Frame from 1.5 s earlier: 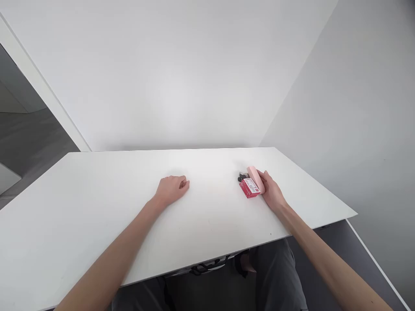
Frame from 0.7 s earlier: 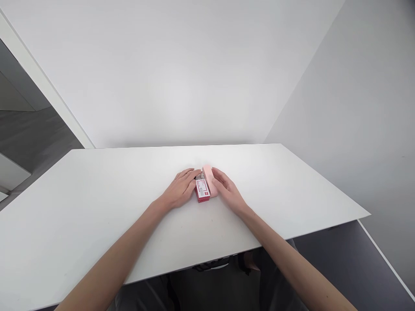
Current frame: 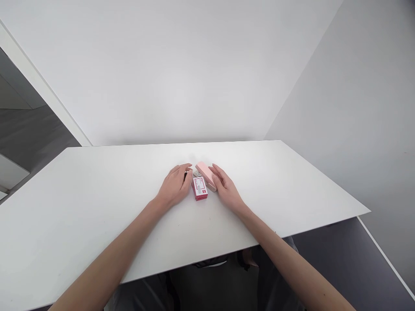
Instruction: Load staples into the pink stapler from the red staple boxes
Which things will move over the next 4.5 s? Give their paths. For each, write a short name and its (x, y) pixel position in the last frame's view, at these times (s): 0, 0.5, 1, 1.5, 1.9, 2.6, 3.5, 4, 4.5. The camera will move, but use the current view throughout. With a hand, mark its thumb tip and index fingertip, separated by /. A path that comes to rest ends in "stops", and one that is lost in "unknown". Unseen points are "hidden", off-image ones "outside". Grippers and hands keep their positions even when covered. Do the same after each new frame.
red staple box: (200, 186) (201, 188) (201, 186) (173, 167) (153, 178) (131, 181) (113, 218) stops
red staple box: (201, 196) (202, 197) (201, 195) (174, 175) (153, 186) (134, 187) (117, 193) stops
red staple box: (201, 199) (203, 200) (201, 198) (176, 177) (154, 189) (137, 193) stops
black binder clips: (186, 175) (172, 176) (156, 178) (140, 180) stops
left hand: (190, 172)/(194, 168) (208, 200)/(204, 172) (205, 198)/(203, 174) (180, 177)/(166, 157) (159, 188)/(146, 166) (142, 188)/(126, 171) (181, 198)/(187, 185) (168, 177)/(169, 175) (156, 182)/(155, 175)
right hand: (214, 174)/(212, 164) (209, 178)/(211, 165) (213, 176)/(213, 164) (214, 177)/(213, 165) (215, 178)/(213, 166) (215, 179)/(213, 168) (216, 180)/(212, 169) (217, 180)/(212, 169) (214, 187)/(209, 178)

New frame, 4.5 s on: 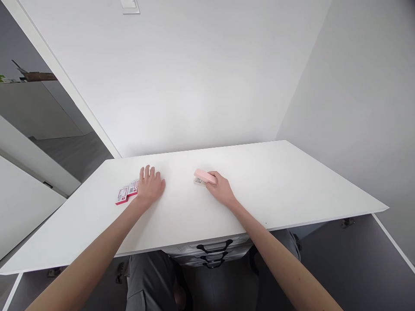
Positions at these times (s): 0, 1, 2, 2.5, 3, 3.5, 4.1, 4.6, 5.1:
pink stapler: (205, 177) (201, 183) (204, 182) (203, 183) (202, 184) (202, 186) (201, 188) (200, 191) (200, 191)
left hand: (165, 181)/(165, 176) (200, 188)/(197, 186) (202, 191)/(199, 191) (204, 195)/(202, 192) (204, 195)/(202, 194) (198, 190)/(195, 189) (175, 196)/(170, 195) (185, 199)/(181, 197) (188, 197)/(183, 193)
right hand: (210, 184)/(206, 177) (200, 186)/(200, 182) (203, 184)/(201, 180) (203, 187)/(199, 181) (202, 188)/(199, 182) (202, 189)/(200, 184) (199, 192)/(199, 185) (198, 197)/(199, 180) (199, 201)/(194, 200)

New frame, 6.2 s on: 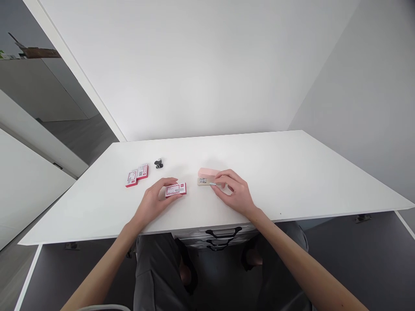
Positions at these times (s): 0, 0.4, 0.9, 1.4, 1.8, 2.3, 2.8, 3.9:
red staple box: (176, 189) (191, 190) (195, 192) (202, 202) (199, 203) (200, 201) (201, 201) (131, 188)
left hand: (181, 194)/(176, 184) (198, 196)/(190, 178) (201, 199)/(193, 179) (194, 199)/(189, 183) (186, 195)/(185, 184) (185, 193)/(186, 185) (191, 197)/(192, 187) (169, 190)/(168, 179)
right hand: (215, 186)/(213, 187) (210, 199)/(210, 199) (210, 195)/(209, 195) (207, 190)/(205, 192) (191, 198)/(191, 197) (202, 207)/(201, 194) (205, 208)/(202, 198) (211, 202)/(206, 194)

